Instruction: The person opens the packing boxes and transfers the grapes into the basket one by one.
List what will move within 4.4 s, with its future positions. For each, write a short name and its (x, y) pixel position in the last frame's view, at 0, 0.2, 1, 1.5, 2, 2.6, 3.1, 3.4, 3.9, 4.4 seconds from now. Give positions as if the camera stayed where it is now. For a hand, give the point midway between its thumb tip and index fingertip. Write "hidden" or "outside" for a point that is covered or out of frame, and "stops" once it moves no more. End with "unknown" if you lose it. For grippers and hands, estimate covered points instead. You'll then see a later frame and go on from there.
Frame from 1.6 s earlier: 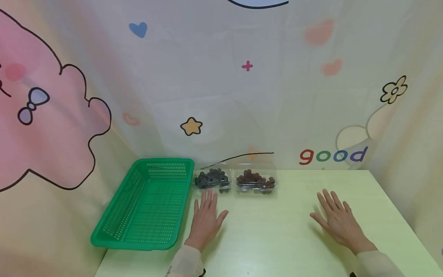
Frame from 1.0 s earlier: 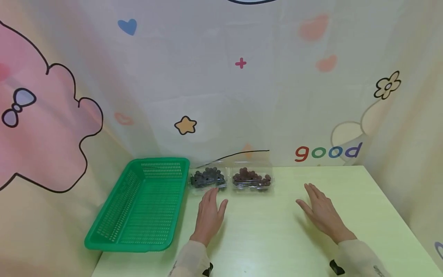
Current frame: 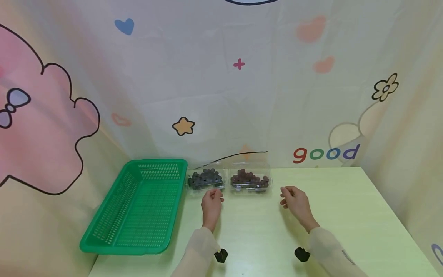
clear plastic box of red grapes: (249, 179) (249, 179) (249, 179) (249, 179) (250, 181) (252, 186) (253, 188) (254, 192) (254, 197) (255, 205)
left hand: (221, 186) (223, 186) (231, 185) (232, 185) (233, 188) (234, 194) (234, 194) (234, 196) (234, 199) (235, 206)
right hand: (279, 186) (277, 185) (271, 183) (270, 183) (270, 186) (272, 190) (273, 195) (274, 197) (275, 203) (277, 210)

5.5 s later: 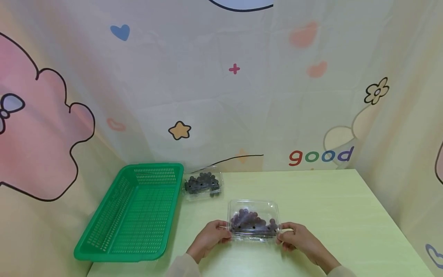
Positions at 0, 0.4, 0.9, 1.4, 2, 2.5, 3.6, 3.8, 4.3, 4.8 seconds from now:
clear plastic box of red grapes: (253, 221) (254, 221) (255, 224) (255, 227) (256, 233) (257, 240) stops
left hand: (233, 223) (233, 224) (234, 226) (233, 230) (233, 237) (234, 244) stops
right hand: (276, 226) (276, 225) (278, 229) (278, 232) (279, 240) (280, 247) (283, 240) (280, 239) (265, 238) (249, 240)

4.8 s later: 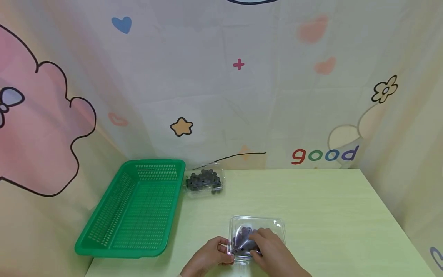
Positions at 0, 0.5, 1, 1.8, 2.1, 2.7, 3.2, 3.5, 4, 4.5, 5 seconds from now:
right hand: (250, 239) (237, 240) (233, 242) (233, 246) (233, 247) (233, 246) (235, 247) (234, 248) (234, 247) (233, 245) (231, 243)

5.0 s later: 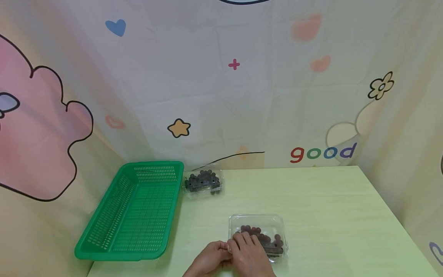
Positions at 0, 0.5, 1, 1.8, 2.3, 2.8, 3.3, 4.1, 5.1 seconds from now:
right hand: (231, 243) (234, 238) (238, 236) (248, 237) (251, 237) (254, 237) (259, 237) (267, 236) (270, 240)

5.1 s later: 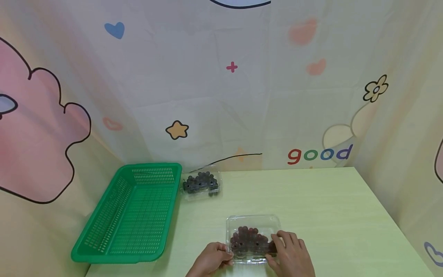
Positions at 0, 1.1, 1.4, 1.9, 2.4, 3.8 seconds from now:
right hand: (268, 241) (270, 241) (269, 237) (273, 240) (273, 241) (277, 234)

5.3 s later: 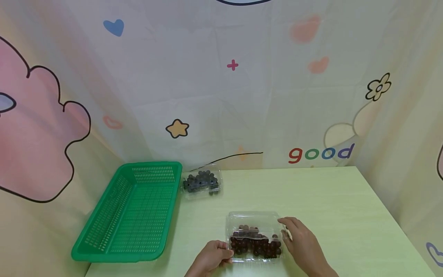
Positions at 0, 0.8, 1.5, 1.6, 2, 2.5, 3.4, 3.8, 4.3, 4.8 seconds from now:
right hand: (278, 221) (278, 215) (277, 211) (277, 209) (277, 208) (277, 206) (277, 205) (276, 201) stops

